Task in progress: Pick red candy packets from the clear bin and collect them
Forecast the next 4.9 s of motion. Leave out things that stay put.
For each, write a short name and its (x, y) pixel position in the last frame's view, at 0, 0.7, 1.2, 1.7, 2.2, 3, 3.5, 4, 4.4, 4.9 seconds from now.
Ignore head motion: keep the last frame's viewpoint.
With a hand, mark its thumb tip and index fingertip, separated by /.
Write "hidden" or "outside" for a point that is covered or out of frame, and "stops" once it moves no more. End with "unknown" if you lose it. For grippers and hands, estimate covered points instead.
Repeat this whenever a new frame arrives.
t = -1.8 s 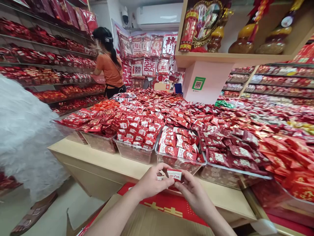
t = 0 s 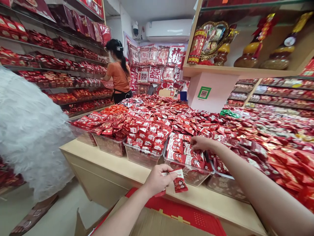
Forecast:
red and white candy packet: (179, 181) (188, 138) (191, 139) (191, 136) (191, 138) (193, 139) (191, 138) (189, 137) (190, 136) (191, 135)
left hand: (178, 173)/(176, 176) (189, 131)/(186, 131) (190, 134)/(187, 133) (190, 138)/(189, 136) (187, 139)/(191, 138) (193, 138)/(190, 137) (190, 138)/(188, 136) (188, 135)/(186, 133) (189, 134)/(186, 133) (193, 130)/(191, 129)
right hand: (193, 149)/(191, 147) (198, 144)/(194, 144) (197, 144)/(193, 143) (197, 139)/(193, 138) (199, 139)/(194, 138) (197, 144)/(195, 142) (196, 141)/(194, 140) (194, 140)/(193, 140) (197, 141)/(194, 140) (197, 140)/(194, 139)

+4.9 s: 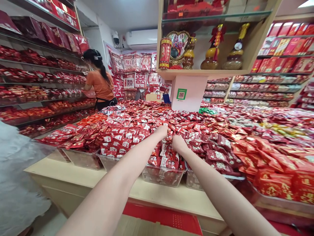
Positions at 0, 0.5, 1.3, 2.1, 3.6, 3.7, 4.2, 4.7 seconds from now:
red and white candy packet: hidden (145, 221) hidden (143, 234) outside stops
left hand: (170, 133)/(168, 132) (164, 207)/(166, 203) (162, 220)/(164, 218) (165, 218)/(163, 218) (161, 224)/(163, 220) stops
right hand: (175, 143)/(172, 141) (166, 139)/(165, 138) (154, 141)/(153, 139) (151, 139)/(155, 138) (143, 143)/(143, 131) (142, 143)/(144, 131) (163, 136)/(162, 133) (170, 138)/(173, 138)

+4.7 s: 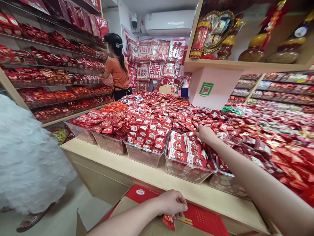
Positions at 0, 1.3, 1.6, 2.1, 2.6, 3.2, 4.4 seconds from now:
red and white candy packet: (169, 222) (169, 219) (169, 220) (180, 206) (186, 187) (186, 187) (207, 178)
left hand: (188, 211)/(187, 208) (186, 213)/(186, 209) (186, 213)/(187, 209) (184, 178)/(186, 175) (190, 179)/(191, 177) (191, 189)/(187, 186) (188, 171)/(188, 168)
right hand: (195, 133)/(197, 134) (178, 134)/(176, 133) (186, 132)/(185, 133) (194, 162)/(192, 161) (195, 191)/(190, 198) (194, 194)/(189, 193) (213, 183)/(209, 178)

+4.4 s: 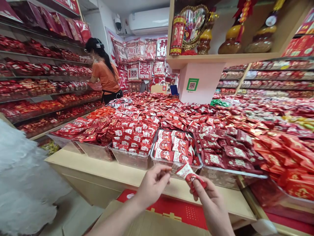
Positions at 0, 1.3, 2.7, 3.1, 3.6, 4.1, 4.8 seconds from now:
red and white candy packet: (190, 177) (179, 135) (178, 135) (177, 135) (177, 134) (179, 135) (179, 137)
left hand: (169, 173)/(171, 169) (176, 140)/(176, 136) (179, 142)/(176, 140) (178, 139)/(174, 139) (175, 135)/(174, 134) (177, 139)/(177, 136) (175, 141)/(175, 137)
right hand: (194, 183)/(192, 177) (186, 135)/(183, 135) (183, 137)/(182, 136) (184, 136)/(182, 136) (185, 136)/(183, 137) (184, 140)/(185, 138) (181, 150)/(181, 145)

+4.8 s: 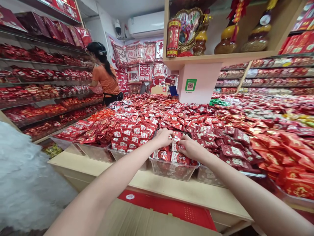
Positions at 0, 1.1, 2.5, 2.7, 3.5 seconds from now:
left hand: (173, 141)/(173, 137) (174, 135)/(177, 132) (171, 134)/(170, 130) (172, 133)/(171, 129) (168, 136)/(170, 134)
right hand: (178, 150)/(178, 146) (180, 139)/(177, 138) (182, 139)/(180, 138) (183, 138)/(180, 138) (186, 141)/(184, 141)

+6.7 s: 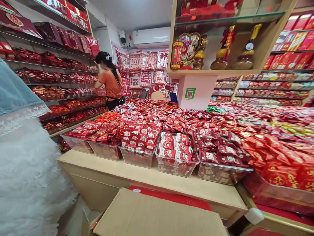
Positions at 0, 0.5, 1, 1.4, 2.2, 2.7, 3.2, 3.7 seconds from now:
red and white candy packet: hidden hidden (157, 213) (181, 165) (177, 176) (181, 174) (178, 175) (185, 165)
red candy packet: hidden hidden (139, 197) (167, 163) (167, 170) (167, 171) (167, 173) (168, 181)

